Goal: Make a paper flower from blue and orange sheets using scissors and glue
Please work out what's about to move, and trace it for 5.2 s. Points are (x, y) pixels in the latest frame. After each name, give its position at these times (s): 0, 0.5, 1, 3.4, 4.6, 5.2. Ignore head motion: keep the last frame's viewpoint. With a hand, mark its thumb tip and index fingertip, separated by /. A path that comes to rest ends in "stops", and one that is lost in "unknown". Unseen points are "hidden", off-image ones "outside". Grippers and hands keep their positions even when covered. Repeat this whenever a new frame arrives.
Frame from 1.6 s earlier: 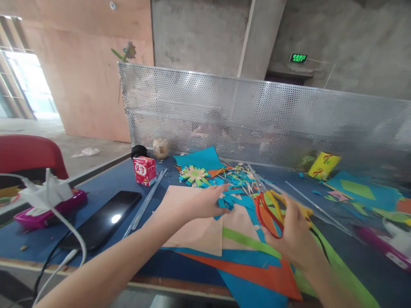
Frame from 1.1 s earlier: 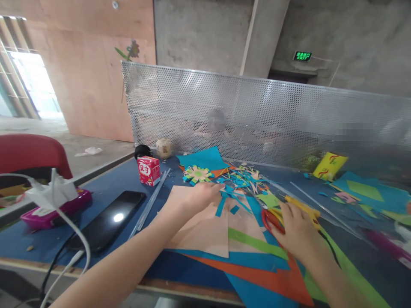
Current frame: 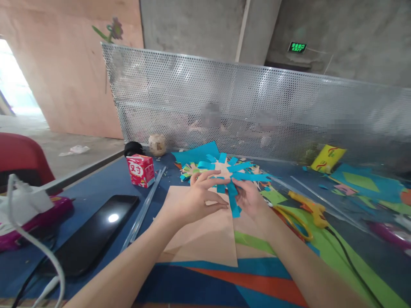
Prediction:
blue and peach paper flower: (225, 174) (249, 159) hidden (239, 162) (212, 198) (210, 200)
blue paper strip: (235, 222) (235, 222) (235, 222) (229, 219) (198, 171) (197, 168)
left hand: (226, 205)/(227, 208) (191, 184)/(193, 191) (175, 178)/(177, 183) (228, 213)/(228, 196) (197, 163)/(198, 157) (202, 166)/(197, 164)
right hand: (232, 177)/(234, 180) (254, 170)/(256, 169) unknown

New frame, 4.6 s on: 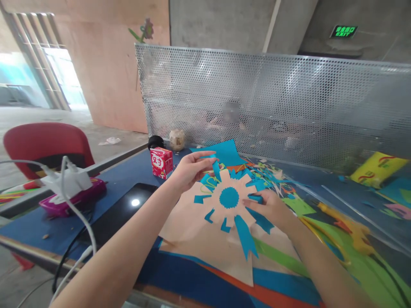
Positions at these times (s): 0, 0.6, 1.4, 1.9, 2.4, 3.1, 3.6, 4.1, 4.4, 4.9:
blue and peach paper flower: (229, 198) (226, 199) (230, 191) (230, 190) (232, 187) (228, 187) (229, 199) (228, 205) stops
yellow hot glue gun: (352, 229) (352, 229) (352, 229) (352, 229) (352, 229) (352, 229) (352, 229) (335, 204) (327, 192) (254, 188)
blue paper strip: (216, 168) (216, 165) (221, 163) (217, 160) (222, 157) (222, 160) (200, 149) (206, 162) (206, 162) (226, 180)
left hand: (217, 160)/(217, 154) (220, 164)/(216, 161) (223, 173)/(223, 159) (220, 164)/(216, 155) (226, 172)/(220, 149) (225, 174)/(220, 160) (208, 155)/(200, 153) (212, 165)/(205, 164) (213, 168)/(208, 168) (228, 183)/(223, 182)
right hand: (242, 202)/(242, 205) (240, 203)/(239, 202) (243, 195)/(244, 197) (241, 194)/(244, 199) (242, 191)/(243, 196) (240, 191)/(242, 197) (244, 191)/(247, 198) unknown

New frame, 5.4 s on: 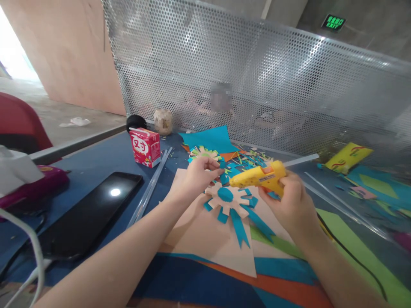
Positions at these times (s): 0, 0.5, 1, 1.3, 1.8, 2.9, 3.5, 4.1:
blue and peach paper flower: (225, 195) (225, 195) (225, 195) (225, 195) (225, 195) (231, 207) (249, 203) (262, 194)
yellow hot glue gun: (262, 177) (264, 176) (263, 175) (285, 168) (309, 196) (328, 209) stops
blue paper strip: (223, 169) (222, 167) (217, 159) (214, 158) (211, 155) (203, 153) (223, 148) (254, 163)
left hand: (224, 171)/(219, 169) (222, 169)/(217, 167) (222, 166)/(213, 164) (217, 162)/(209, 162) (216, 159)/(207, 160) (212, 156)/(204, 159) (224, 145)/(217, 150) (255, 159)/(247, 155)
right hand: (261, 185)/(273, 183) (263, 185)/(274, 182) (262, 184)/(275, 181) (276, 176)/(293, 174) (298, 191)/(308, 194) (243, 191)/(244, 180) (264, 183)/(266, 157) (279, 185)/(290, 155)

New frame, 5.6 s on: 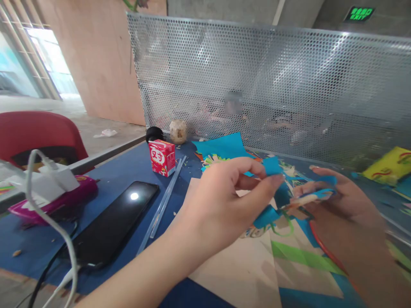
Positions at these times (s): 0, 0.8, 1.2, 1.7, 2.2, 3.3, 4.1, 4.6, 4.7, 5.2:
blue and peach paper flower: (292, 205) (272, 207) (275, 204) (272, 204) (274, 204) (269, 206) (332, 201) (302, 191) (294, 192) (273, 200)
blue paper strip: (276, 178) (255, 169) (253, 167) (249, 164) (252, 168) (248, 166) (263, 229) (254, 195) (253, 174) (250, 167)
left hand: (283, 180)/(279, 192) (253, 152)/(250, 175) (266, 183)/(259, 167) (255, 172)/(247, 168) (267, 188)/(254, 169) (259, 184)/(254, 161) (278, 210)/(313, 203) (267, 196)/(285, 162) (269, 193)/(274, 150) (257, 165)/(250, 146)
right hand: (300, 199)/(314, 172) (292, 193)/(299, 174) (288, 193)/(297, 178) (288, 193)/(300, 178) (287, 191)/(299, 178) (285, 194)/(298, 179) (339, 213)/(387, 213) (312, 197)/(339, 184) (308, 193)/(330, 179) (297, 192)/(309, 176)

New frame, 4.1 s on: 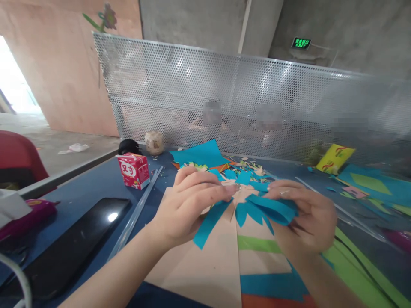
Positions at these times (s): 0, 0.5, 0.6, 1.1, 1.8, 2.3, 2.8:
blue and peach paper flower: (244, 193) (235, 189) (230, 190) (225, 199) (254, 188) (230, 189) (222, 206)
blue paper strip: (209, 224) (209, 197) (208, 179) (212, 173) (222, 194) (214, 161) (206, 171)
left hand: (224, 207)/(239, 196) (219, 197)/(222, 168) (220, 193)/(214, 159) (209, 171)/(205, 155) (195, 164)/(188, 146) (196, 161)/(206, 154) (207, 171)/(202, 165)
right hand: (266, 202)/(282, 197) (256, 193)/(270, 180) (253, 190)/(266, 176) (247, 190)/(257, 176) (269, 191)/(289, 183) (257, 186)/(272, 171) (245, 192)/(252, 176)

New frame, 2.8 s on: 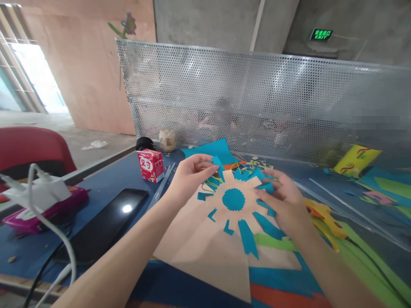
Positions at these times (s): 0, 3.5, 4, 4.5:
blue and peach paper flower: (233, 199) (244, 194) stops
blue paper strip: (218, 166) (205, 215) (200, 212) (206, 211)
left hand: (219, 166)/(215, 161) (227, 205)/(235, 180) (224, 204)/(227, 185) (224, 180)/(229, 173)

